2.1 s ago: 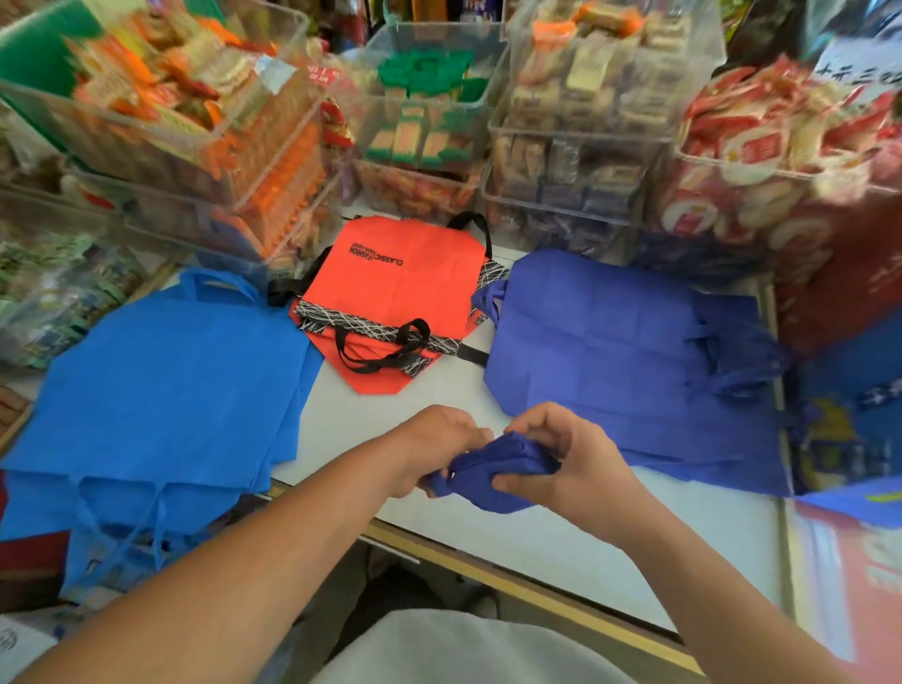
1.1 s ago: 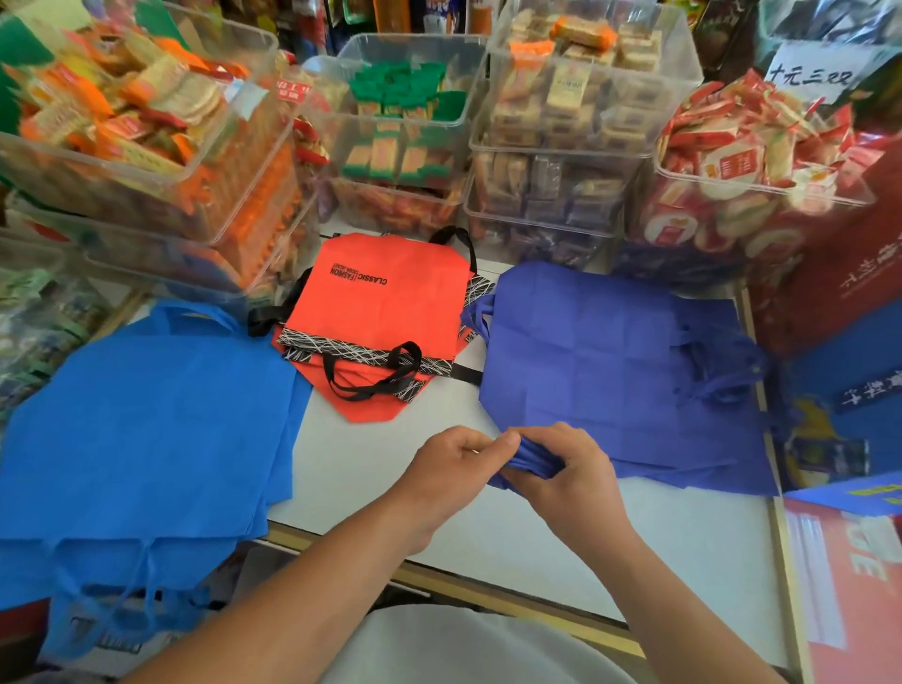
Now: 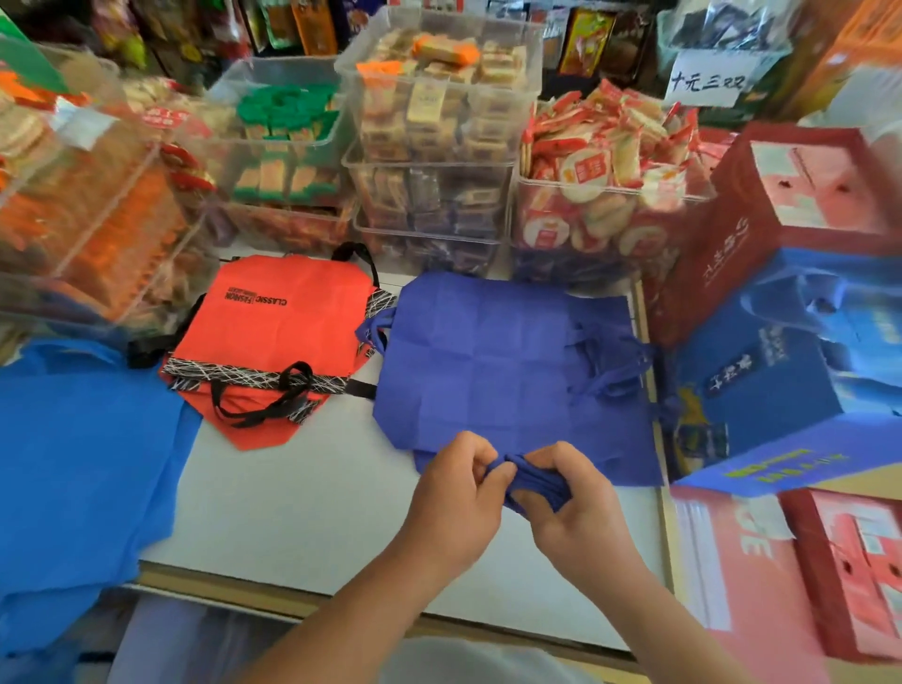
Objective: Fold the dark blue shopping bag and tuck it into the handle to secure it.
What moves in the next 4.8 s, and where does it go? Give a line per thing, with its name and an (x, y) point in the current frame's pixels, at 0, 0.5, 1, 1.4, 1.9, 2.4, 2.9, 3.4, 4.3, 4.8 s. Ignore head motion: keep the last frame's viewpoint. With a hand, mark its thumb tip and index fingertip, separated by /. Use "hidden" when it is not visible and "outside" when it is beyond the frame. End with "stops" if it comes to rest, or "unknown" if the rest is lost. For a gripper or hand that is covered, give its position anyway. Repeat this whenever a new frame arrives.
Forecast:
dark blue shopping bag: (530, 481) (562, 503) (558, 549) (584, 557) (600, 552) (625, 562) (656, 587) (661, 583) (650, 609) (644, 614)
left hand: (505, 465)/(494, 470) (517, 489)/(521, 491) (513, 515)/(530, 511) (525, 510)/(541, 505) (558, 496)/(553, 462) (597, 513)/(586, 491) (637, 538)/(629, 536) (643, 541)/(633, 538) (628, 589)/(618, 564) (507, 541)/(504, 532)
right hand: (523, 492)/(528, 479) (536, 509)/(550, 487) (540, 551)/(541, 530) (558, 552)/(575, 527) (592, 511)/(615, 494) (612, 506)/(607, 513) (652, 542)/(651, 535) (649, 582)/(658, 537) (660, 581)/(652, 560) (594, 545)/(592, 544)

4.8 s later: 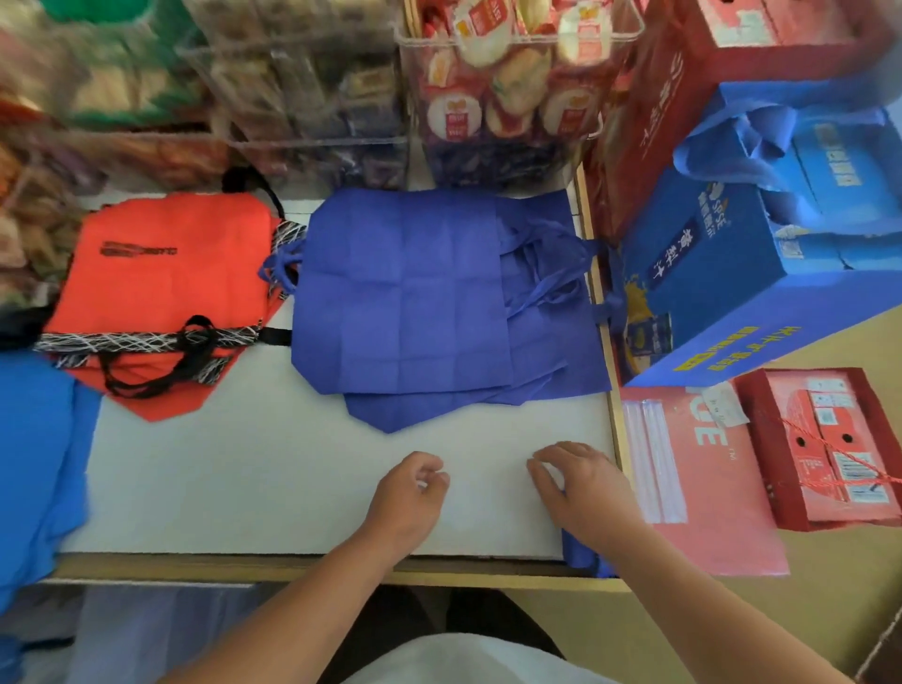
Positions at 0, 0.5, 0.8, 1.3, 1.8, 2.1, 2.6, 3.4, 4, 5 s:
dark blue shopping bag: (403, 293) (403, 293) (384, 287) (267, 371) (358, 450) (362, 446) (363, 444) (350, 449) (375, 446) (337, 408)
left hand: (443, 471)/(443, 463) (315, 353)/(304, 349) (295, 322)/(304, 325) (199, 462)/(167, 439) (233, 448)/(221, 451) (252, 475)/(267, 428) (299, 475)/(310, 415) (252, 446)/(247, 452) (283, 456)/(297, 411) (277, 537)/(273, 486)
right hand: (532, 462)/(534, 461) (391, 388)/(391, 404) (361, 400)/(384, 357) (339, 441)/(319, 449) (445, 423)/(444, 451) (442, 413)/(443, 432) (384, 456)/(393, 415) (385, 468)/(415, 461) (427, 411)/(468, 400) (347, 345)/(361, 303)

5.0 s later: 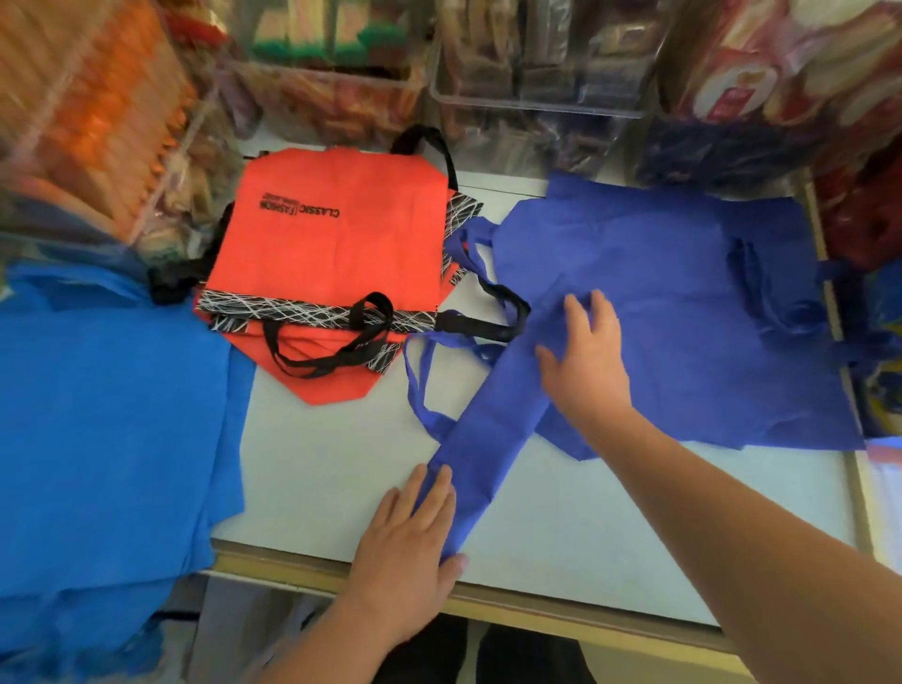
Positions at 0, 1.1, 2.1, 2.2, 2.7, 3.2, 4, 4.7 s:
dark blue shopping bag: (503, 416) (518, 391) (535, 399) (534, 398) (539, 373) (542, 361) (486, 491) (482, 482)
left hand: (460, 564)/(443, 499) (530, 397)/(500, 402) (515, 413)/(513, 391) (519, 444)/(528, 412) (532, 392)/(525, 382) (545, 335)/(501, 340) (473, 476)/(470, 432) (429, 575)/(411, 537)
right hand: (549, 352)/(571, 305) (515, 424)/(520, 432) (550, 333)/(557, 334) (550, 330)/(562, 338) (547, 329)/(558, 338) (557, 339)/(563, 332) (496, 453)/(489, 445) (466, 482)/(471, 436)

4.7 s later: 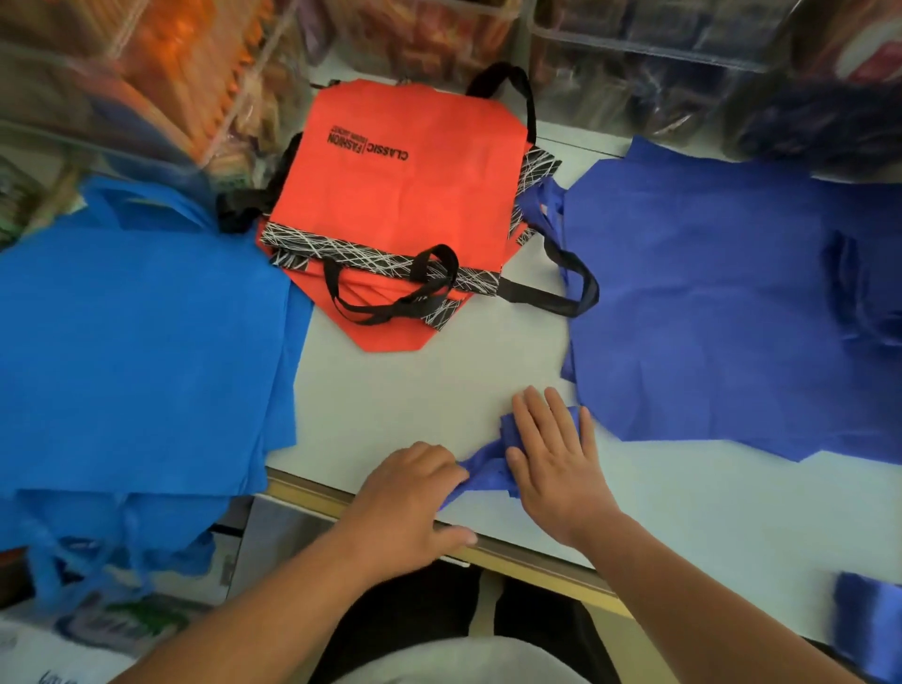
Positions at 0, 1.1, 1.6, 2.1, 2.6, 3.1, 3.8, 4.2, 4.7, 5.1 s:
dark blue shopping bag: (533, 450) (528, 453) (527, 450) (531, 440) (528, 435) (523, 428) (524, 428) (524, 430) (526, 437) (535, 437)
left hand: (474, 531)/(456, 493) (469, 486)/(468, 481) (448, 435)/(446, 446) (425, 413)/(416, 427) (415, 485)/(427, 465) (456, 481)/(442, 483) (432, 428)/(411, 424) (416, 468)/(423, 463) (446, 437)/(419, 454) (454, 447)/(451, 422)
right hand: (516, 447)/(522, 403) (512, 452)/(517, 397) (515, 442)/(524, 389) (486, 425)/(508, 397) (486, 428)/(496, 390) (483, 430)/(489, 387) (478, 432)/(489, 387) (479, 430)/(489, 387) (512, 415)/(511, 373) (522, 416)/(565, 384)

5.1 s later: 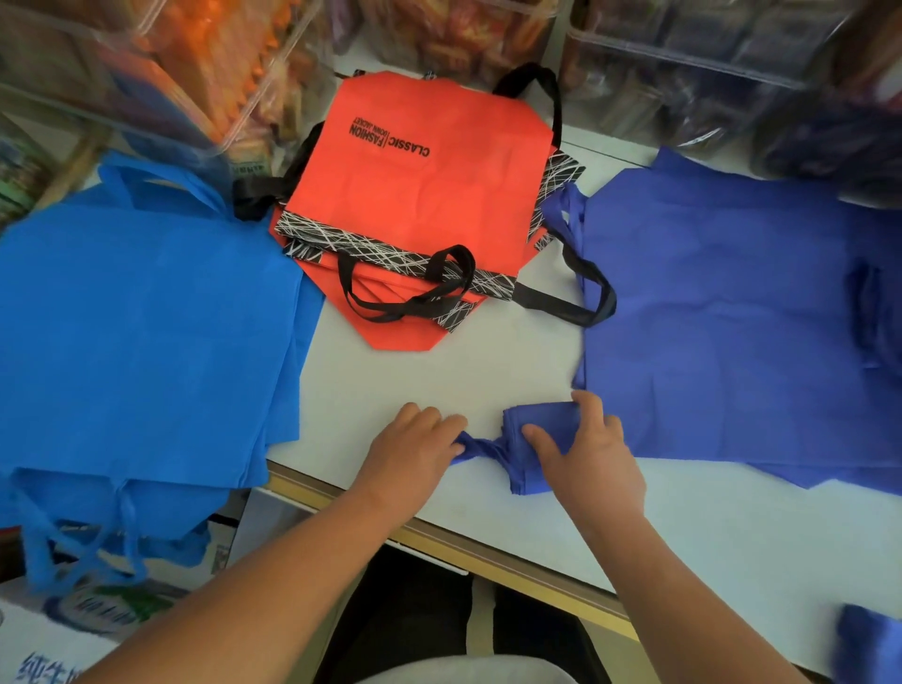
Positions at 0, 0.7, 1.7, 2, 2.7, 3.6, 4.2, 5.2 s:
dark blue shopping bag: (543, 446) (597, 470) (739, 537) (690, 527) (763, 516) (828, 614) (815, 573) (852, 625)
left hand: (459, 450)/(457, 425) (477, 457)/(480, 458) (655, 469)/(658, 508) (649, 453)/(674, 479) (605, 464)/(615, 469) (763, 507)/(744, 524) (807, 496)/(788, 525) (853, 550)/(777, 520)
right hand: (531, 424)/(576, 394) (584, 435)/(606, 409) (764, 576)/(776, 518) (707, 548)/(715, 510) (756, 508)/(787, 448) (868, 629)/outside (800, 583)/(813, 556) (831, 619)/(829, 581)

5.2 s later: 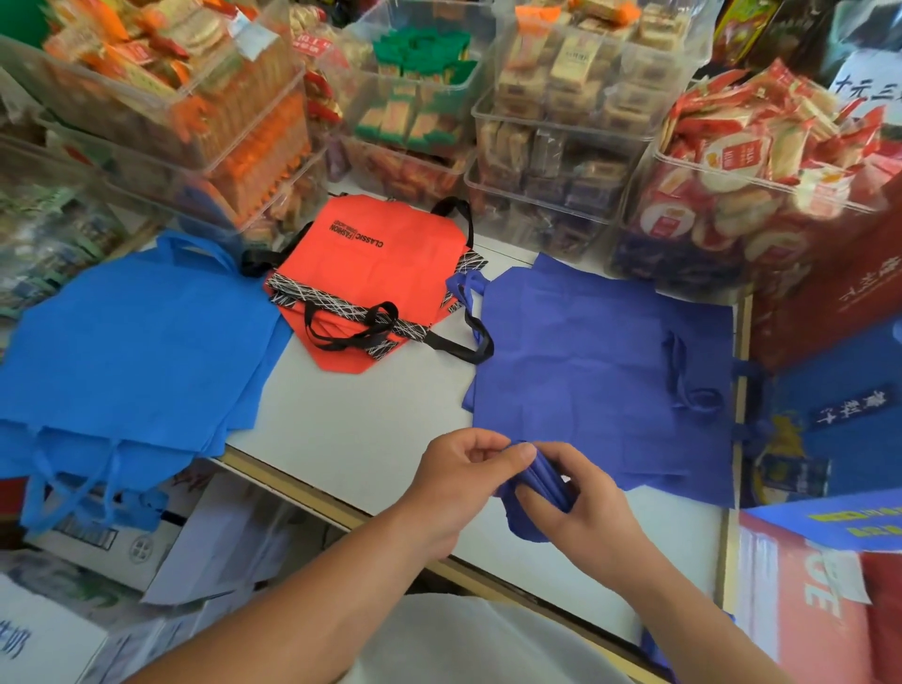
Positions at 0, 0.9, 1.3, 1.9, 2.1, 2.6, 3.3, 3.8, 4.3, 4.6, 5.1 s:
dark blue shopping bag: (536, 494) (555, 491) (565, 491) (552, 495) (548, 490) (533, 496) (499, 473) (484, 475) (491, 485) (487, 485) (498, 493)
left hand: (533, 446)/(516, 445) (538, 441)/(527, 475) (544, 447)/(544, 468) (530, 456)/(540, 467) (524, 462)/(539, 463) (510, 461)/(514, 471) (481, 459)/(488, 459) (467, 464)/(478, 464) (470, 472)/(476, 476) (466, 463)/(472, 468) (473, 478)/(487, 448)
right hand: (523, 489)/(519, 463) (538, 471)/(549, 457) (543, 480)/(552, 454) (535, 480)/(544, 462) (530, 487)/(532, 466) (518, 479)/(520, 472) (491, 465)/(492, 454) (482, 474)/(480, 458) (478, 490)/(482, 468) (478, 486)/(475, 468) (496, 467)/(499, 464)

